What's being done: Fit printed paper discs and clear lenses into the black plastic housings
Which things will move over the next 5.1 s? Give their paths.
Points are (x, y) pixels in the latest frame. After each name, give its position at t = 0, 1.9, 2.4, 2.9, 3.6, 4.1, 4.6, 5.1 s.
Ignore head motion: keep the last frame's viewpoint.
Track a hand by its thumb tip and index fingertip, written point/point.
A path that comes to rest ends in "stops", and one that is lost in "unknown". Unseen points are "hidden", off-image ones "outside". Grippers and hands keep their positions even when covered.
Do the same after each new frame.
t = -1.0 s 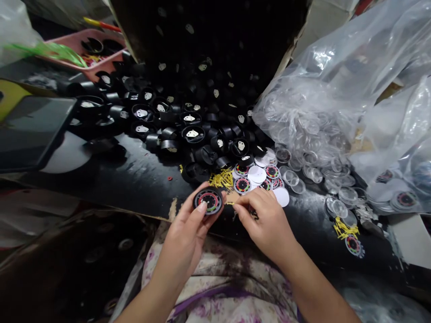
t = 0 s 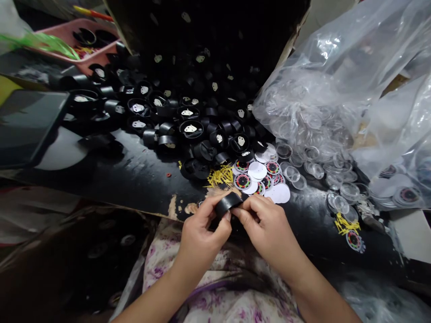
black plastic housing: (228, 203) (246, 220) hidden hidden hidden hidden hidden hidden
black plastic housing: hidden hidden hidden hidden (182, 161) (165, 158) (142, 151) (153, 161)
printed paper dial disc: hidden hidden hidden hidden (243, 182) (243, 182) (243, 182) (255, 186)
left hand: (229, 211)/(232, 198) (250, 222)/(249, 204) unknown
right hand: (236, 209)/(243, 220) (254, 205)/(247, 209) unknown

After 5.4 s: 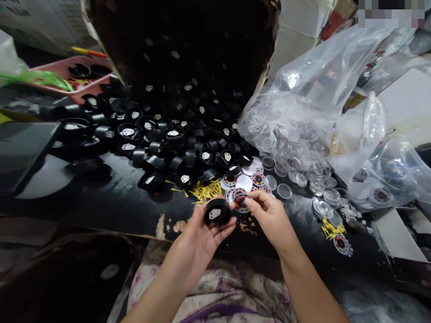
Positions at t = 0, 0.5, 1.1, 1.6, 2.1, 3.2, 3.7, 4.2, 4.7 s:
black plastic housing: (217, 214) (226, 214) (212, 229) (169, 225) (184, 214) (217, 216) (219, 217) (233, 222) (229, 223)
printed paper dial disc: (241, 201) (230, 218) (211, 231) (167, 227) (183, 215) (219, 220) (219, 219) (235, 223) (232, 227)
yellow plastic needle: hidden hidden hidden hidden (211, 216) (219, 223) (227, 223) (234, 222) hidden
clear round lens: (284, 191) (284, 191) (284, 191) (284, 191) (284, 191) (284, 191) (284, 191) (284, 190) (231, 225)
left hand: (198, 202)/(217, 198) (222, 216)/(226, 204) (211, 228)/(211, 217) (168, 223)/(175, 214) (188, 213)/(192, 200) (219, 222)/(220, 210) (214, 218)/(216, 209) (225, 220)/(228, 212) (231, 219)/(235, 208)
right hand: (247, 197)/(243, 198) (234, 207)/(235, 209) (220, 222)/(215, 216) (201, 207)/(202, 207) (216, 215)/(218, 220) (223, 223)/(229, 234) (227, 216)/(225, 220) (287, 194)/(287, 180) (239, 220)/(229, 207)

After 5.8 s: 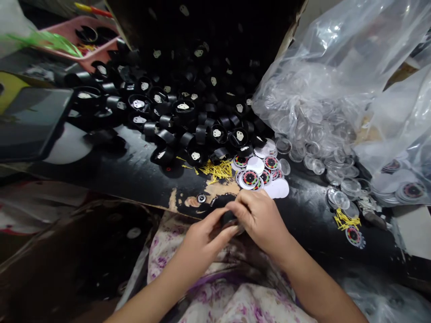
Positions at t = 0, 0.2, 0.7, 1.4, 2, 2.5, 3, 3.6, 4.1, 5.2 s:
black plastic housing: (231, 220) (130, 241) hidden hidden hidden hidden hidden hidden hidden hidden
black plastic housing: (163, 155) (163, 155) (155, 158) (209, 198) (225, 195) (222, 206) (177, 200) (206, 197) (221, 192) (220, 204)
printed paper dial disc: hidden hidden hidden (251, 184) (228, 198) (223, 208) (178, 201) (206, 199) (223, 196) hidden
yellow plastic needle: hidden hidden hidden hidden hidden hidden hidden (224, 195) (222, 199) (224, 212)
left hand: (229, 230)/(231, 216) (149, 236)/(144, 216) (169, 165)/(152, 145) (199, 188)/(213, 182) (219, 193)/(226, 182) (225, 207)/(227, 195) (178, 198)/(185, 191) (202, 194)/(210, 187) (224, 197)/(226, 185) (223, 212)/(222, 194)
right hand: (230, 203)/(238, 216) (232, 197)/(233, 206) (219, 205)/(213, 206) (249, 180)/(252, 178) (232, 189)/(237, 191) (232, 202)/(232, 196) (209, 184)/(210, 185) (227, 197)/(231, 200) (229, 200)/(229, 204) (229, 207)/(238, 220)

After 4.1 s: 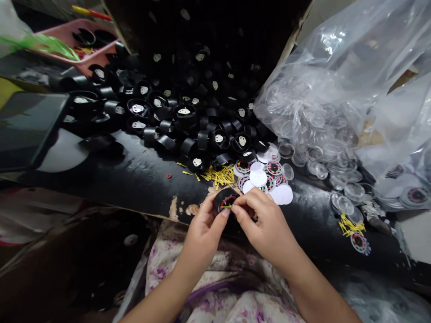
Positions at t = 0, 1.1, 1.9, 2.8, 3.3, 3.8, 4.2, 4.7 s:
black plastic housing: (226, 200) (228, 213) (241, 205) (270, 192) hidden hidden hidden hidden
printed paper dial disc: (228, 204) hidden (233, 208) (251, 193) hidden hidden hidden hidden
yellow plastic needle: (227, 207) (230, 222) hidden hidden hidden hidden hidden hidden
clear round lens: (288, 171) (288, 171) (288, 171) (254, 190) hidden hidden hidden hidden
black plastic housing: (197, 162) (197, 162) (197, 162) (197, 162) (197, 162) (197, 162) (193, 161) (191, 192)
left hand: (229, 206)/(231, 192) (228, 222)/(228, 202) (230, 204)/(233, 197) unknown
right hand: (235, 208)/(235, 213) (235, 217)/(245, 231) (240, 205)/(239, 211) (250, 204)/(250, 183) (250, 187)/(259, 200) (257, 197)/(249, 205) (244, 213)/(241, 221) (263, 183)/(263, 176)

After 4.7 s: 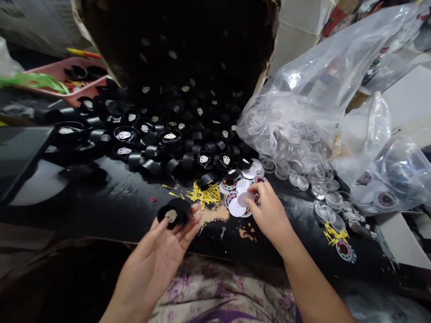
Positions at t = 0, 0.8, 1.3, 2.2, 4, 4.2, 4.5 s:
black plastic housing: (174, 215) (223, 224) (215, 234) (187, 221) hidden (225, 214) (225, 213)
printed paper dial disc: (246, 199) (228, 226) (217, 235) (191, 221) hidden (227, 215) (227, 215)
yellow plastic needle: hidden hidden hidden (214, 213) hidden (226, 215) (227, 214)
clear round lens: (268, 166) (268, 166) (268, 166) (268, 166) (268, 166) (268, 165) (274, 178)
left hand: (172, 212)/(181, 202) (219, 223)/(222, 206) (217, 232)/(219, 218) (189, 218)/(195, 206) unknown
right hand: (248, 199)/(247, 192) (233, 215)/(235, 219) (228, 222)/(224, 217) (217, 215)/(220, 218) (253, 186)/(251, 185) (271, 169)/(270, 160) (274, 181)/(267, 172)

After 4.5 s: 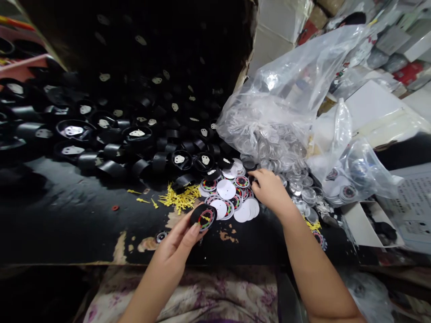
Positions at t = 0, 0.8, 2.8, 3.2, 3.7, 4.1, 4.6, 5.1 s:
clear round lens: (255, 178) (261, 186) hidden hidden hidden hidden hidden hidden
black plastic housing: (185, 181) (185, 181) (191, 220) (181, 234) (179, 221) (185, 222) (197, 233) hidden
printed paper dial disc: hidden hidden hidden (226, 189) (201, 222) (204, 227) (201, 235) hidden
left hand: (198, 221)/(201, 207) (194, 222)/(194, 210) (171, 232)/(183, 214) (171, 225)/(188, 220) (164, 215)/(188, 205) (171, 223)/(185, 208) (193, 234)/(200, 218) unknown
right hand: (255, 181)/(248, 172) (260, 193)/(259, 194) (202, 219)/(188, 212) (222, 198)/(223, 186) (209, 223)/(207, 225) (208, 219)/(201, 211) (205, 223)/(203, 221) (197, 210)/(195, 213)

